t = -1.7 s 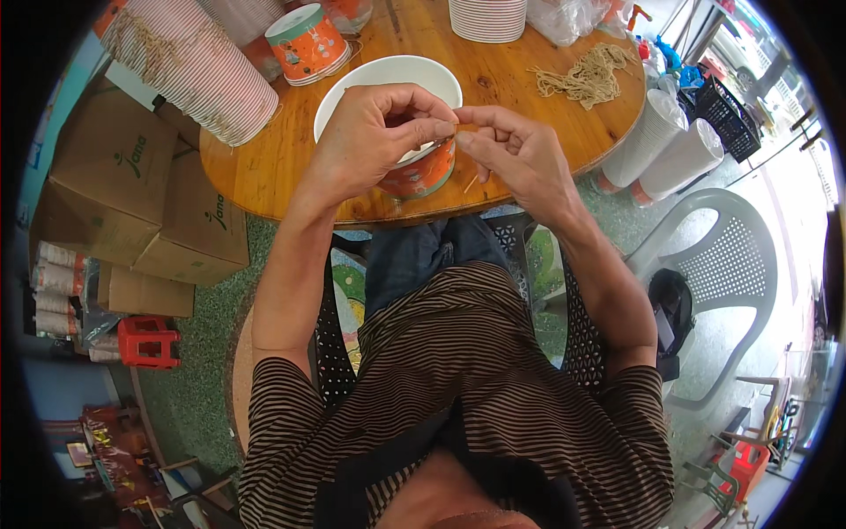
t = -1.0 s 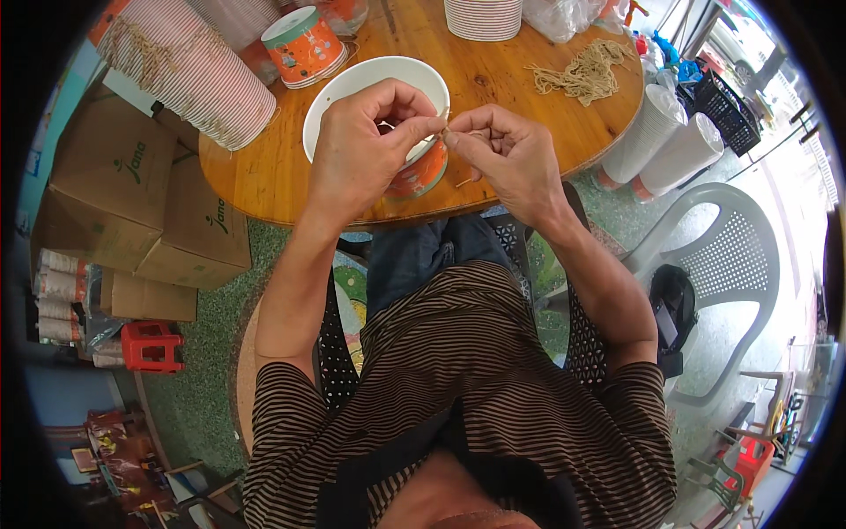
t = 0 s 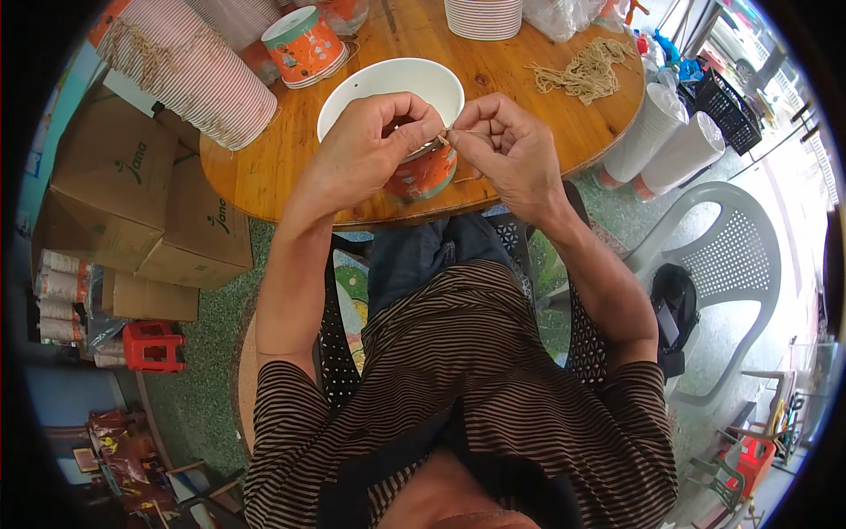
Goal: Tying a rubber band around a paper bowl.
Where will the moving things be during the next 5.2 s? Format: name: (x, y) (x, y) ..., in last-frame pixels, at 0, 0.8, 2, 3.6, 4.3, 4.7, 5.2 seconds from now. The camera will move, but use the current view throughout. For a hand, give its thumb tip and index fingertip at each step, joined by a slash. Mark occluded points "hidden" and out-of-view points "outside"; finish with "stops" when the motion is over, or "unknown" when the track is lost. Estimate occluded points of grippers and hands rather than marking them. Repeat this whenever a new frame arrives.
orange paper bowl with white interior: (394, 122) (394, 122) (394, 125) (389, 121) (377, 110) (380, 105) (400, 95)
tan string-like band: (444, 138) (451, 130) (455, 132) (492, 133) (483, 143) (492, 148) (503, 151)
left hand: (437, 122)/(432, 134) (443, 117)/(441, 122) (443, 125)/(439, 128) (421, 124)/(415, 128) (432, 122)/(448, 102) (462, 137)/(476, 124) (471, 147)/(476, 139)
right hand: (455, 130)/(453, 130) (458, 133)/(453, 134) (466, 127)/(460, 135) (498, 105)/(496, 114) (501, 165)/(498, 160) (509, 163)/(508, 156) (523, 156)/(521, 148)

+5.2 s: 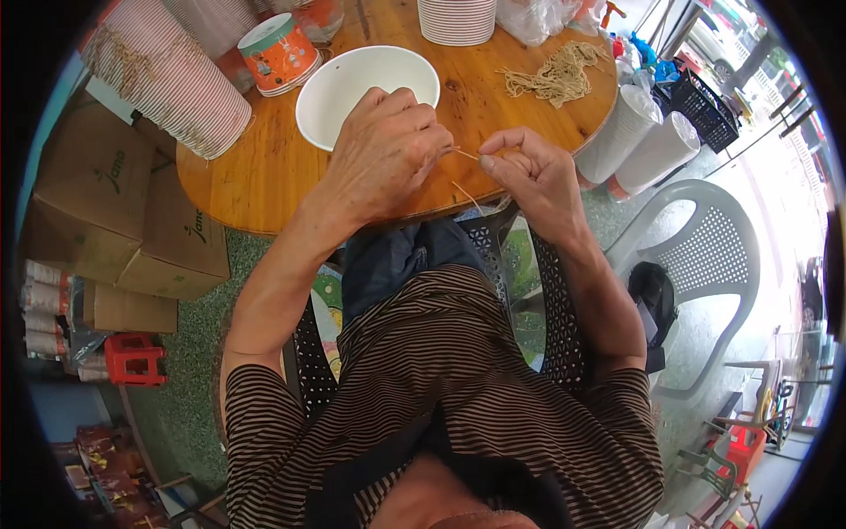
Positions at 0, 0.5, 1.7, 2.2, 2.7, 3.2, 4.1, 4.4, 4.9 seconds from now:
orange paper bowl with white interior: (368, 103) (350, 112) (319, 119) (350, 127) (353, 138) (352, 116) (395, 120) stops
tan string-like band: (469, 156) (443, 153) (434, 146) (479, 127) (468, 121) (468, 143) (433, 163) (428, 159) (421, 170)
left hand: (437, 154)/(442, 145) (374, 126)/(376, 118) (323, 144)/(331, 123) (296, 159)/(309, 152) (275, 144)/(290, 140) (412, 140)/(407, 117) (410, 167)/(410, 139) (406, 166)/(412, 136) (405, 161)/(413, 134)
right hand: (489, 161)/(487, 153) (486, 166)/(476, 163) (526, 159)/(515, 151) (599, 135)/(591, 107) (604, 80)/(587, 71) (476, 147)/(466, 156) (444, 168)/(436, 184) (440, 164)/(430, 179) (436, 159)/(428, 174)

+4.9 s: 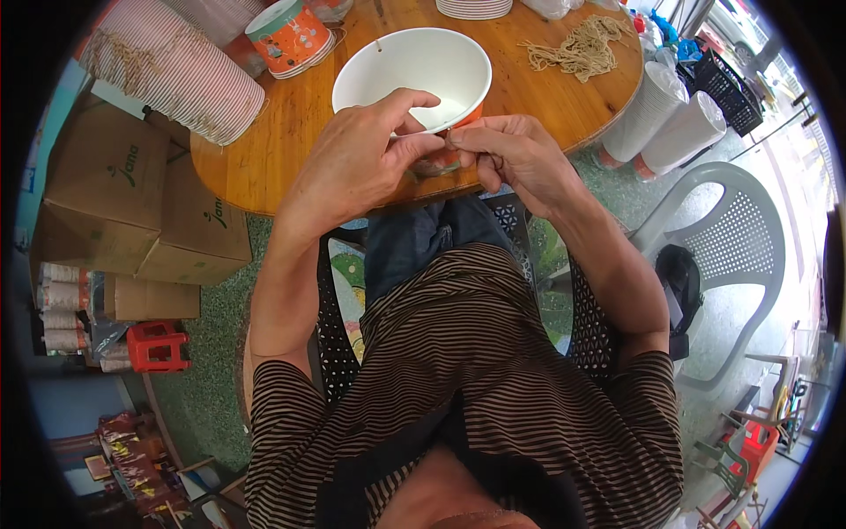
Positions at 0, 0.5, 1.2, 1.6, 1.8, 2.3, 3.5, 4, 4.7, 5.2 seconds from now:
orange paper bowl with white interior: (414, 93) (407, 103) (397, 104) (405, 109) (404, 112) (398, 105) (334, 126) (343, 139) (368, 144) (345, 118)
tan string-like band: (446, 145) (442, 115) (456, 122) (436, 102) (435, 101) (452, 103) (393, 144) (416, 107) (400, 55) (390, 37)
left hand: (428, 136)/(435, 108) (438, 116)/(453, 114) (418, 92)/(409, 101) (409, 87)/(403, 94) (421, 95)/(418, 91) (445, 109)/(446, 93) (422, 54)/(417, 55) (387, 46)/(384, 50) (389, 60)/(385, 66) (379, 27)/(376, 33)
right hand: (461, 133)/(453, 149) (463, 131)/(461, 149) (480, 129)/(465, 121) (446, 119)/(444, 89) (440, 114)/(432, 113) (443, 109)/(433, 117) (425, 101)/(434, 99) (408, 57)/(405, 52) (426, 60)/(411, 74) (403, 56)/(386, 54)

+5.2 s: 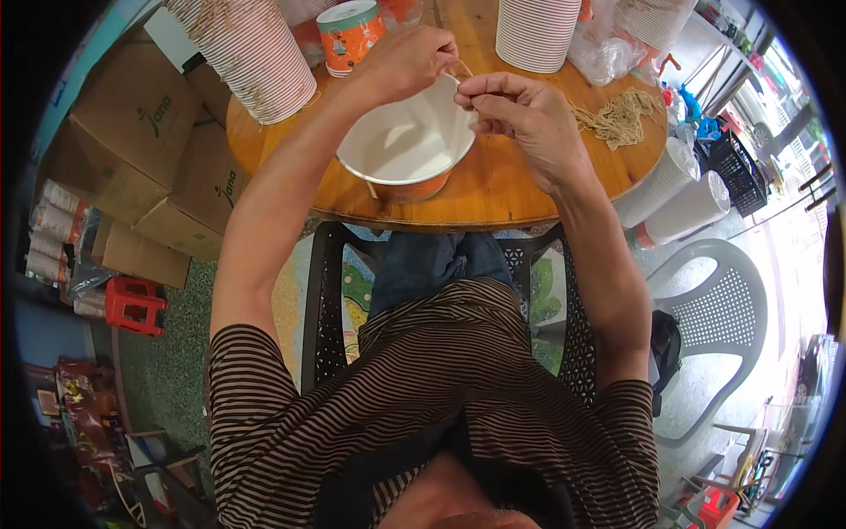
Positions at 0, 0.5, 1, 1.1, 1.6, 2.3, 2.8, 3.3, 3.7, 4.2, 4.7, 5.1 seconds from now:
orange paper bowl with white interior: (406, 134) (425, 157) (429, 159) (428, 160) (426, 162) (421, 168) (418, 174) (416, 175) (414, 178) (407, 185) stops
tan string-like band: (465, 71) (466, 144) (463, 146) (462, 146) (460, 148) (456, 160) (449, 158) (449, 158) (447, 157) (441, 164) stops
left hand: (455, 58)/(448, 63) (446, 73)/(440, 84) (450, 78)/(445, 88) (446, 78)/(443, 87) (446, 79)/(444, 86) (436, 84)/(444, 68) (435, 97)/(438, 86) (429, 87)/(431, 81) (431, 88)/(431, 83) (425, 90)/(419, 80) (421, 92)/(418, 87) (426, 96)/(424, 89)
right hand: (479, 94)/(462, 87) (489, 81)/(470, 78) (457, 85)/(464, 86) (458, 84)/(464, 88) (452, 89)/(460, 89) (459, 95)/(466, 95) (451, 95)/(452, 95) (457, 97)/(458, 83) (433, 94)/(434, 91) (438, 103)/(440, 106) (445, 102)/(445, 98) (447, 104)/(447, 100)

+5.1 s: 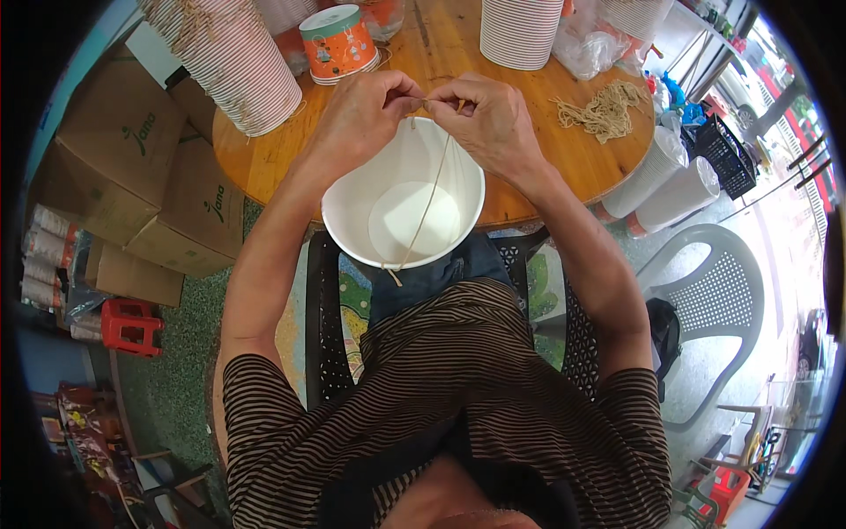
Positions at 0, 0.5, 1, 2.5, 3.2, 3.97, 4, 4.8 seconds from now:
left hand: (418, 99)/(416, 92) (415, 99)/(416, 99) (417, 99)/(415, 77) (432, 113)/(429, 94) (430, 114)/(425, 114) (415, 117)/(410, 114) stops
right hand: (440, 107)/(439, 102) (436, 104)/(437, 106) (442, 110)/(437, 107) (450, 109)/(446, 107) (455, 111)/(451, 111) (464, 115)/(459, 112) (466, 114)/(461, 110) (464, 113)/(461, 120)

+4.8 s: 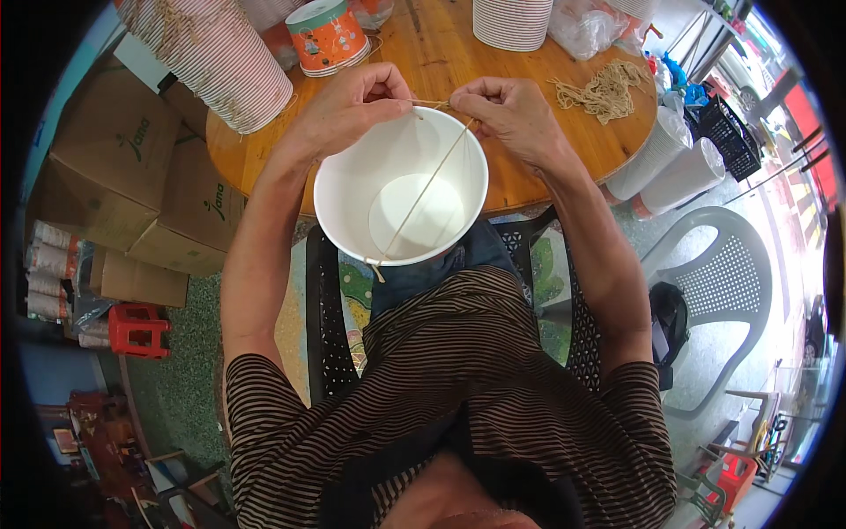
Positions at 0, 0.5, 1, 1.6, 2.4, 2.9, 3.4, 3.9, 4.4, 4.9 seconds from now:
orange paper bowl with white interior: (400, 186) (404, 182) (398, 167) (402, 111) (392, 97) (398, 94) (410, 84) (390, 85) (369, 126) (357, 123)
tan string-like band: (439, 167) (438, 158) (451, 170) (433, 97) (402, 106) (420, 117) (418, 134) (429, 132) (444, 147) (423, 147)
left hand: (411, 105)/(405, 105) (406, 111)/(398, 107) (400, 95)/(398, 78) (404, 134)/(404, 85) (355, 141)/(362, 114) (357, 114)/(375, 96) (396, 130)/(387, 122) (416, 136)/(416, 109) (418, 169)/(427, 112) (415, 162)/(408, 101)
right hand: (456, 97)/(455, 104) (460, 88)/(460, 95) (481, 120)/(479, 125) (475, 92)/(457, 104) (455, 117)/(441, 120) (452, 116)/(436, 117) (463, 118)/(455, 124) (429, 139)/(420, 144) (446, 152)/(435, 160) (429, 151)/(422, 166)

